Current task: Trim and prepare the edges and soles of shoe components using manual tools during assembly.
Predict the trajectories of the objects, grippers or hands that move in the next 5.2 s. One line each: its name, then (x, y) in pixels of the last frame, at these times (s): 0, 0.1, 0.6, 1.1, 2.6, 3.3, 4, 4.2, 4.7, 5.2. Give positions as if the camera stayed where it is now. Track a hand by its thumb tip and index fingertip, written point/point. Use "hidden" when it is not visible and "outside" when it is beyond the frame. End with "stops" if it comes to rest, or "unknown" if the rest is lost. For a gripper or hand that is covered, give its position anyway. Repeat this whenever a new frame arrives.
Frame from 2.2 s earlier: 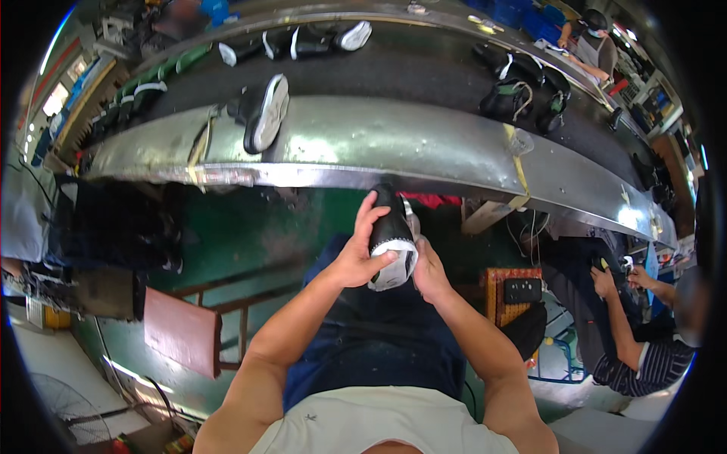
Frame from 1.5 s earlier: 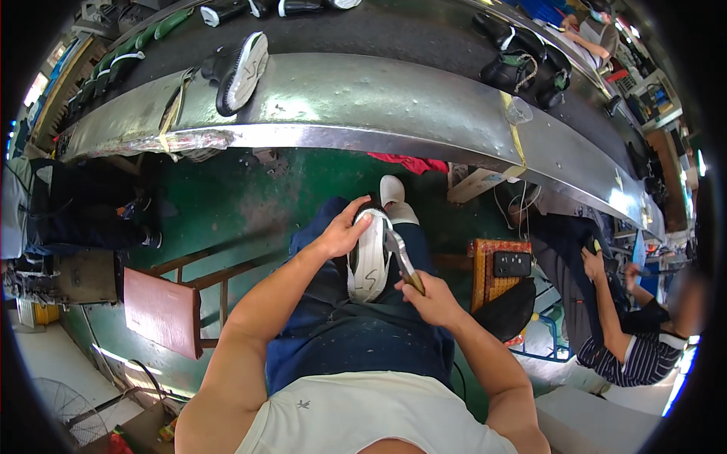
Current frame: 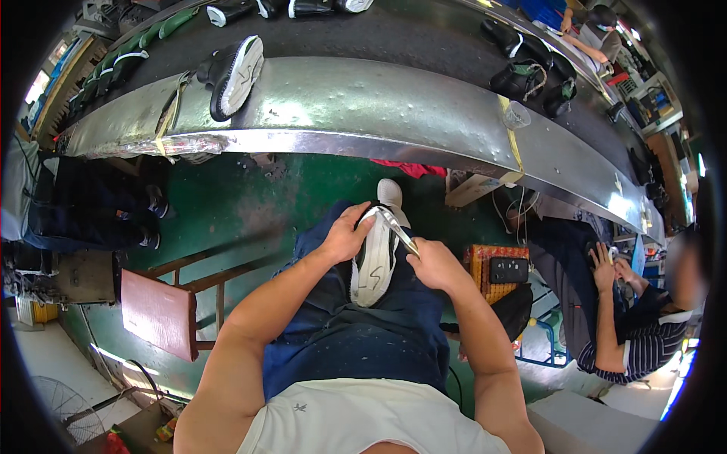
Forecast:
black ankle boot with white insole: (373, 254) (371, 255) (374, 254) (373, 254) (375, 257) (381, 258) (390, 255) (391, 260) (385, 253) (359, 295)
metal lasting pliers: (400, 234) (399, 230) (401, 222) (409, 240) (416, 239) (410, 250) (423, 281) (411, 284) (453, 238) (396, 276)
left hand: (371, 220)/(366, 203) (368, 220)/(363, 202) (374, 220)/(370, 202) (369, 216)/(367, 204) (380, 220)/(381, 208) (360, 274)/(357, 234) (385, 288)/(356, 249) (385, 289)/(354, 254) (373, 281)/(356, 242) (336, 322)/(321, 258)
right hand: (409, 257)/(415, 254) (407, 249)/(414, 247) (409, 240)/(415, 236) (414, 261)/(414, 244) (412, 263)/(413, 262) (392, 274)/(396, 266) (431, 306)/(430, 286) (427, 302)/(423, 275) (450, 252)/(445, 257) (383, 321)/(388, 278)

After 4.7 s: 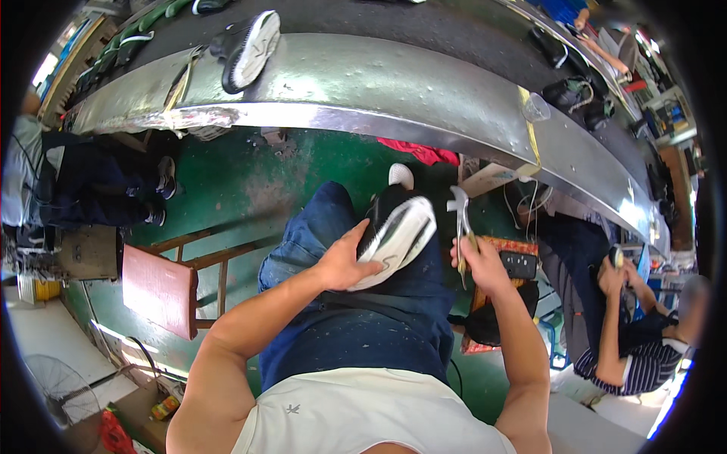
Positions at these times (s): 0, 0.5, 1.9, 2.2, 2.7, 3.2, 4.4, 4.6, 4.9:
black ankle boot with white insole: (393, 238) (364, 280) (361, 286) (362, 285) (357, 285) (362, 282) (397, 263) (399, 257) (391, 261)
metal lasting pliers: (463, 227) (403, 262) (426, 289) (429, 283) (431, 295) (414, 309) (462, 262) (440, 285) (410, 281)
left hand: (379, 266)/(363, 226) (339, 307)/(327, 240) (356, 314)/(364, 266) (357, 312)/(364, 265) (354, 312)/(360, 267) (356, 309)/(363, 263) (389, 231)/(395, 253) (393, 282)/(374, 241) (384, 294)/(359, 241)
right hand: (460, 241)/(453, 245) (388, 308)/(395, 263) (464, 292)/(456, 272) (474, 280)/(464, 262) (478, 292)/(467, 277) (451, 325)/(438, 303) (457, 288)/(453, 286) (443, 312)/(442, 303) (432, 300)/(428, 273)

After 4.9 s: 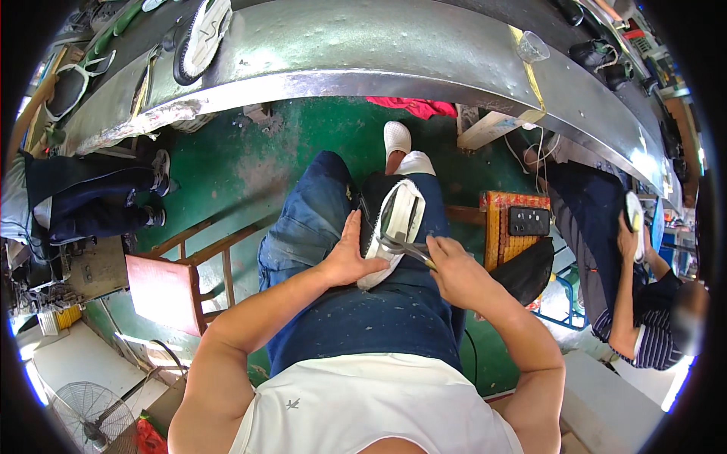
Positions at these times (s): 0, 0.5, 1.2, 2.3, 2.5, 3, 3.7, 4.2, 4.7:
black ankle boot with white insole: (390, 229) (383, 227) (395, 220) (387, 222) (382, 212) (378, 235) (406, 225) (396, 212) (400, 208)
metal lasting pliers: (411, 251) (396, 249) (419, 235) (407, 239) (429, 234) (444, 248) (430, 236) (412, 241) (420, 226)
left hand: (385, 266)/(354, 210) (351, 220)/(362, 216) (383, 235)/(382, 207) (376, 264)/(356, 220) (360, 257)/(356, 202) (414, 197)/(400, 174) (385, 227)/(382, 215) (388, 219)/(377, 190) (389, 217)/(376, 185)
right hand: (437, 270)/(430, 240) (408, 273)/(411, 260) (430, 256)/(436, 244) (414, 254)/(422, 262) (429, 250)/(426, 259) (441, 278)/(437, 267) (445, 264)/(458, 258) (413, 265)/(416, 258) (422, 247)/(427, 247)

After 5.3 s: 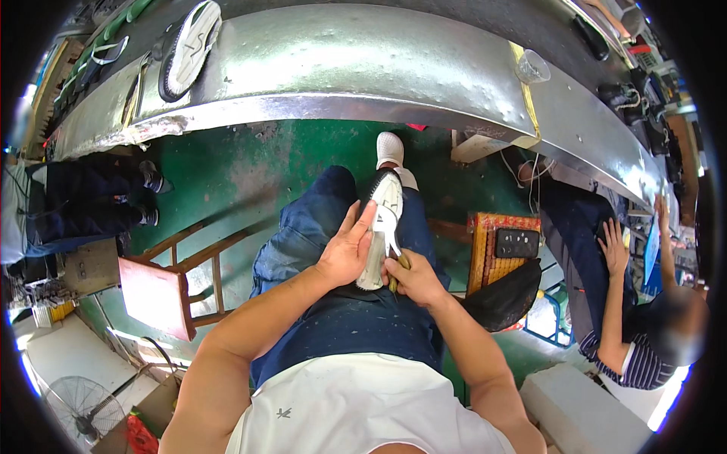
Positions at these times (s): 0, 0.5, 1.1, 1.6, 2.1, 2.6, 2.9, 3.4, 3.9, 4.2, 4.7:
black ankle boot with white insole: (381, 227) (378, 236) (382, 234) (378, 232) (352, 121) outside outside stops
black ankle boot with white insole: (187, 51) (187, 51) (187, 51) (187, 51) (187, 51) (187, 51) (187, 51) (199, 83) (368, 252) (342, 253) (276, 257)
metal lasting pliers: (391, 243) (401, 209) (400, 243) (397, 255) (414, 247) (416, 244) (416, 239) (414, 240) (424, 238) (425, 243) (352, 259)
left hand: (366, 235)/(369, 200) (374, 236)/(383, 208) (379, 243)/(351, 205) (373, 260)/(354, 206) (367, 111)/(361, 84) outside (301, 9)/outside (189, 115)/(185, 103) (347, 294)/(346, 241) (387, 238)/(383, 205) (274, 231)/(253, 186)
right hand: (386, 262)/(386, 270) (406, 216)/(412, 233) (403, 256)/(410, 253) (405, 274)/(411, 277) (423, 257)/(409, 267) (426, 248)/(409, 262) (426, 244)/(409, 260) (422, 246)/(405, 261) (426, 244)/(413, 249) (418, 256)/(412, 257) (357, 292)/(353, 278)

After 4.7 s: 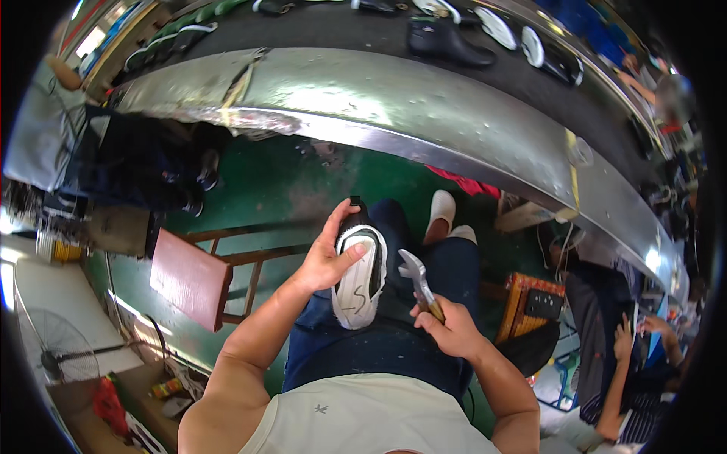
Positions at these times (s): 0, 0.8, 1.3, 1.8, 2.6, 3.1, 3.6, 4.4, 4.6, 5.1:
black ankle boot with white insole: (358, 270) (343, 273) (350, 279) (348, 278) (356, 268) (365, 270) (433, 277) (431, 283) (423, 285) (426, 276)
metal lasting pliers: (421, 287) (380, 266) (376, 267) (393, 245) (393, 241) (397, 281) (454, 303) (451, 294) (440, 292) (440, 296)
left hand: (363, 247)/(352, 204) (336, 242)/(342, 220) (349, 230)/(353, 216) (349, 242)/(352, 216) (347, 261)/(338, 234) (338, 286)/(356, 261) (415, 309)/(410, 261) (425, 319)/(403, 270) (406, 284)/(409, 272) (406, 259)/(405, 262)
right hand: (421, 316)/(416, 304) (376, 286)/(381, 286) (392, 303)/(398, 283) (394, 279)/(388, 269) (380, 272)/(396, 262) (377, 295)/(379, 287) (436, 302)/(434, 283) (469, 313)/(473, 301) (452, 314)/(459, 305) (445, 320)/(450, 308)

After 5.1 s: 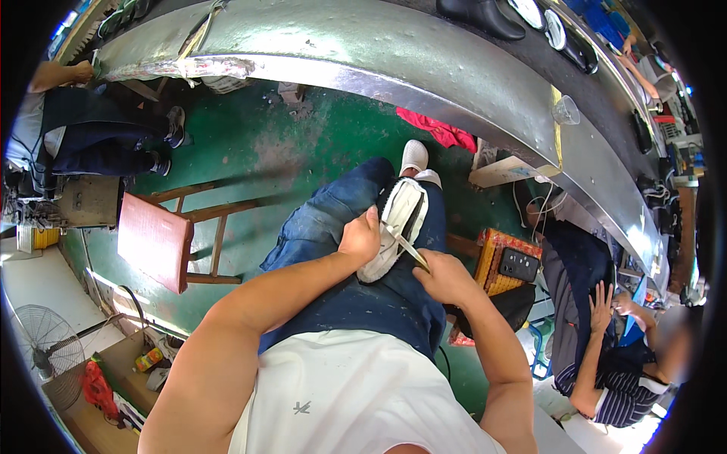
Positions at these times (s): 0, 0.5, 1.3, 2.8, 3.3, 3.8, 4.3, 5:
black ankle boot with white insole: (394, 227) (397, 233) (395, 234) (373, 239) (368, 230) (373, 236) stops
metal lasting pliers: (409, 249) (423, 237) (414, 232) (424, 267) (521, 245) (431, 248) (435, 258) (426, 253)
left hand: (373, 208)/(372, 211) (389, 233)/(395, 204) (379, 247)/(365, 216) (338, 258)/(349, 215) (333, 253)/(344, 208) (337, 257)/(349, 213) stops
right hand: (413, 274)/(419, 262) (429, 259)/(433, 250) (414, 245)/(419, 254) (453, 287)/(454, 262) (530, 283)/(528, 260) (463, 275)/(465, 266) (468, 277)/(463, 250) (457, 263)/(458, 248)

